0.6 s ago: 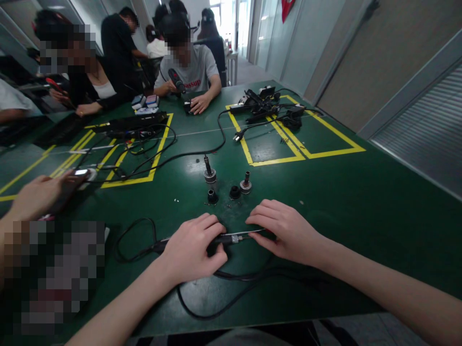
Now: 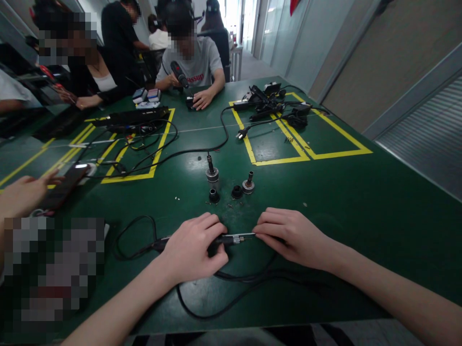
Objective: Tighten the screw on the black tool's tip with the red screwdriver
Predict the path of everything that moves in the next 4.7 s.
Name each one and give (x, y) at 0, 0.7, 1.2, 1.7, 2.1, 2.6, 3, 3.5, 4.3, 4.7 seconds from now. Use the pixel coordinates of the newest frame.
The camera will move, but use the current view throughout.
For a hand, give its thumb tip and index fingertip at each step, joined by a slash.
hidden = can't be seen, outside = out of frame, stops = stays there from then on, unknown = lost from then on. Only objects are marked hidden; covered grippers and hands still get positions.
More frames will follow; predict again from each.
red and black screwdriver: (253, 234) (254, 234) (251, 233) (266, 231) (270, 233) (271, 230) stops
left hand: (217, 244)/(223, 241) (218, 245)/(224, 243) (223, 245)/(224, 242) (229, 244)/(233, 238) (226, 245)/(228, 237) (225, 242)/(222, 239) (228, 243)/(218, 241) stops
right hand: (256, 233)/(254, 241) (259, 232)/(255, 238) (253, 229)/(255, 239) (261, 234)/(250, 228) (267, 233)/(266, 240) (269, 233)/(261, 237) (269, 233)/(260, 233) (270, 233)/(260, 231) (273, 227)/(262, 230) (268, 229)/(261, 233)

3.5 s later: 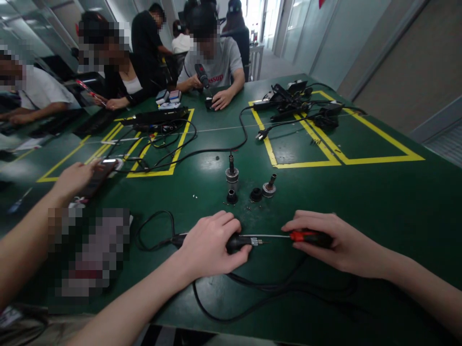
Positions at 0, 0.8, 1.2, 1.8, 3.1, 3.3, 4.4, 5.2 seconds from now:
left hand: (246, 246)/(234, 242) (247, 247)/(235, 244) (244, 246)/(234, 243) (243, 245)/(235, 243) (231, 245)/(234, 242) stops

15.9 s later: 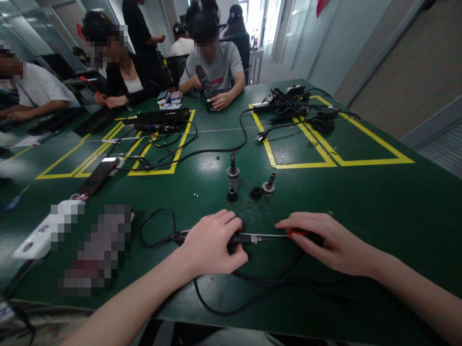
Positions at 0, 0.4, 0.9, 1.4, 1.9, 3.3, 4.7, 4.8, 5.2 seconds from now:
right hand: (289, 234)/(273, 230) (284, 237)/(272, 232) (285, 234)/(285, 242) (287, 237)/(278, 234) (287, 237)/(286, 244) (287, 238)/(279, 240) (294, 232)/(282, 231) (292, 231)/(281, 236) (288, 236)/(278, 234)

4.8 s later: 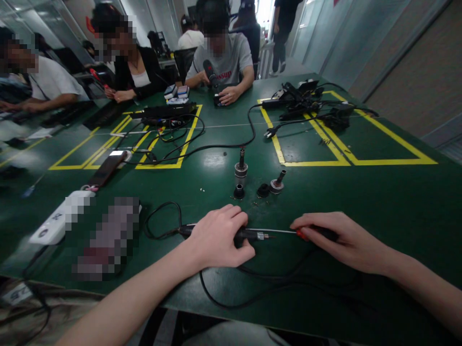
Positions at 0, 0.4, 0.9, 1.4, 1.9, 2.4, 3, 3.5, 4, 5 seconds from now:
right hand: (300, 229)/(288, 234) (295, 235)/(285, 231) (296, 236)/(286, 233) (295, 236)/(288, 237) (295, 233)/(286, 236) (298, 233)/(284, 236) (302, 233)/(302, 238) (303, 235)/(300, 235) (298, 234)/(291, 230) (295, 237)/(291, 237)

